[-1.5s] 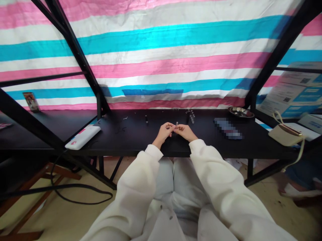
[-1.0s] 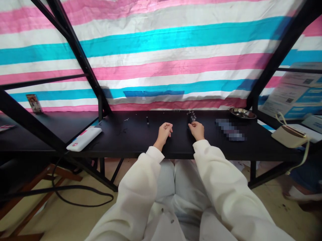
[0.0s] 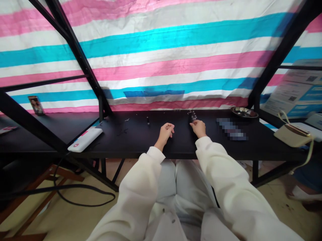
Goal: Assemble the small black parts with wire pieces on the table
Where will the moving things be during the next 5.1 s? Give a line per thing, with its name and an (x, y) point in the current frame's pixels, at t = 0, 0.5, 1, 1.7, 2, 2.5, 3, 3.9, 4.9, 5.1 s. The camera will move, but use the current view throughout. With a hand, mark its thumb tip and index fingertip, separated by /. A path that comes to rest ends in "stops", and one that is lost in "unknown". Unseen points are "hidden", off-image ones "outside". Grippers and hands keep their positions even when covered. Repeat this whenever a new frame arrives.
small black and clear pen barrel: (148, 121) (148, 121) (148, 121) (148, 121) (148, 121) (170, 119) (171, 127) stops
left hand: (174, 126)/(173, 128) (175, 126)/(174, 128) (174, 126)/(174, 128) (149, 123)/(143, 112) (149, 121)/(149, 119) (168, 118)/(168, 119) (173, 125)/(172, 124) (169, 123)/(170, 128) stops
right hand: (191, 124)/(191, 125) (193, 125)/(195, 126) (194, 126)/(196, 126) (197, 122)/(197, 122) (196, 121)/(197, 122) (179, 120)/(180, 119) (179, 123)/(179, 125) stops

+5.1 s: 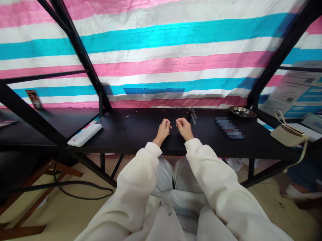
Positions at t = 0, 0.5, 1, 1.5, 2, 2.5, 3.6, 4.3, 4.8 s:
small black and clear pen barrel: (170, 123) (170, 123) (172, 122) (175, 120) (173, 122) (172, 122) (193, 122) (195, 123) (195, 124)
left hand: (170, 122)/(170, 124) (169, 122)/(170, 126) (169, 121)/(169, 125) (167, 120)/(167, 122) (173, 124)/(171, 123) (172, 122)/(171, 124) (173, 123)/(172, 126) (173, 124)/(172, 127) (172, 128)/(171, 123)
right hand: (177, 121)/(177, 122) (177, 120)/(177, 122) (178, 120)/(178, 121) (181, 119)/(181, 119) (176, 122)/(174, 121) (172, 127)/(172, 126) (189, 124)/(190, 125) (193, 125)/(195, 126) (194, 126)/(198, 123)

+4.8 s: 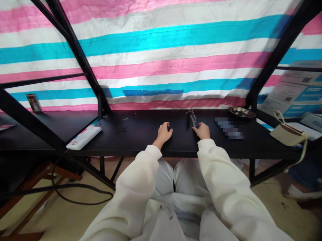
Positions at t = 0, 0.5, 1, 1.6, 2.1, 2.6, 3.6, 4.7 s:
small black and clear pen barrel: (195, 125) (194, 125) (194, 126) (187, 126) (182, 126) (182, 126) (180, 127) (179, 129)
thin dark wire piece: hidden (188, 122) (188, 122) (173, 124) (176, 126) (178, 126) (178, 128) hidden
left hand: (171, 130)/(170, 125) (182, 132)/(183, 123) (186, 127)/(187, 124) (171, 125)/(170, 124) (175, 127)/(174, 126) (176, 128)/(175, 126) (177, 129)/(176, 128) (185, 131)/(184, 129)
right hand: (193, 127)/(198, 124) (194, 128)/(195, 126) (193, 129)/(191, 128) (186, 128)/(186, 128) (185, 125)/(184, 126) (186, 125)/(185, 126) (185, 125)/(184, 126) (183, 127)/(179, 128)

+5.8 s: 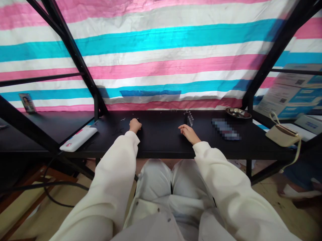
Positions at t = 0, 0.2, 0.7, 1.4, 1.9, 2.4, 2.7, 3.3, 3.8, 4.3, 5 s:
small black and clear pen barrel: (191, 123) (191, 123) (191, 123) (191, 123) (191, 123) (191, 123) (190, 123) (181, 122) (175, 122) (174, 126) (170, 126)
thin dark wire piece: hidden hidden (185, 121) (185, 120) (167, 118) (163, 120) (163, 120) (167, 122) (168, 123) (171, 125) hidden
left hand: (140, 126)/(139, 125) (141, 128)/(138, 127) (172, 132)/(174, 127) (185, 125)/(185, 123) (166, 120)/(165, 120) (162, 121)/(160, 122) (162, 121)/(160, 122) (166, 123)/(164, 123) (167, 124)/(165, 124) (170, 125)/(169, 125) (173, 126)/(171, 125)
right hand: (183, 129)/(179, 129) (190, 126)/(186, 127) (192, 130)/(191, 129) (190, 130)/(190, 127) (187, 129)/(189, 125) (187, 129)/(189, 125) (186, 131)/(187, 127) (182, 123)/(180, 123) (179, 121)/(180, 122) (175, 123)/(177, 124) (173, 126)/(174, 127)

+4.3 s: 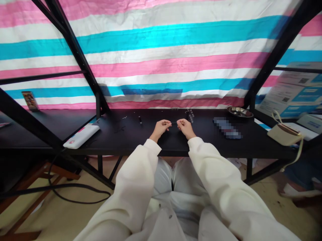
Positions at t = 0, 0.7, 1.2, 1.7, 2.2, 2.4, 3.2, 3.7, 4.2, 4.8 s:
small black and clear pen barrel: (176, 124) (172, 124) (158, 120) (143, 120) stops
thin dark wire piece: hidden hidden hidden hidden hidden hidden (187, 119) (187, 117) (176, 122) (171, 121)
left hand: (172, 124)/(170, 123) (174, 125)/(173, 123) (164, 123)/(160, 125) (146, 123)/(144, 125) (146, 122)/(143, 123) (146, 121)/(143, 123) (182, 123)/(183, 119) (186, 122)/(187, 118) (175, 123)/(175, 121) (170, 123)/(168, 122)
right hand: (177, 121)/(178, 123) (174, 124)/(175, 125) (173, 126)/(174, 125) (173, 126)/(173, 125) (173, 126)/(173, 126) (173, 126)/(173, 126) (190, 127)/(191, 125) (186, 125)/(189, 122) stops

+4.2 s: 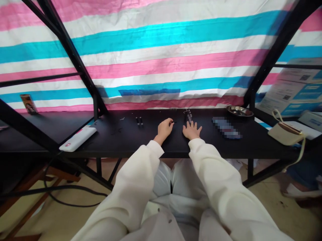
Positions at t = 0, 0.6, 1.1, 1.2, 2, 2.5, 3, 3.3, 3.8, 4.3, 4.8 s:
small black and clear pen barrel: (190, 119) (189, 120) (182, 122) (181, 122) (178, 122) (176, 124) (173, 128) (171, 126) (147, 123) (145, 121) (145, 120)
thin dark wire piece: (174, 123) (168, 121) (168, 121) (168, 121) (170, 123) (171, 124) hidden hidden hidden hidden hidden
left hand: (173, 124)/(173, 122) (167, 124)/(166, 123) (167, 123)/(165, 123) (167, 123)/(165, 123) (168, 124)/(167, 124) (171, 124)/(169, 123) (174, 125)/(172, 125) (176, 127)/(173, 128) (149, 126)/(148, 128) (148, 124)/(146, 125) (147, 124)/(144, 124)
right hand: (184, 125)/(188, 122) (184, 127)/(187, 123) (182, 128)/(182, 126) (182, 127)/(181, 126) (182, 122)/(182, 123) (180, 122)/(181, 124) (177, 124)/(178, 126) (174, 126)/(174, 128) (173, 129)/(174, 128) stops

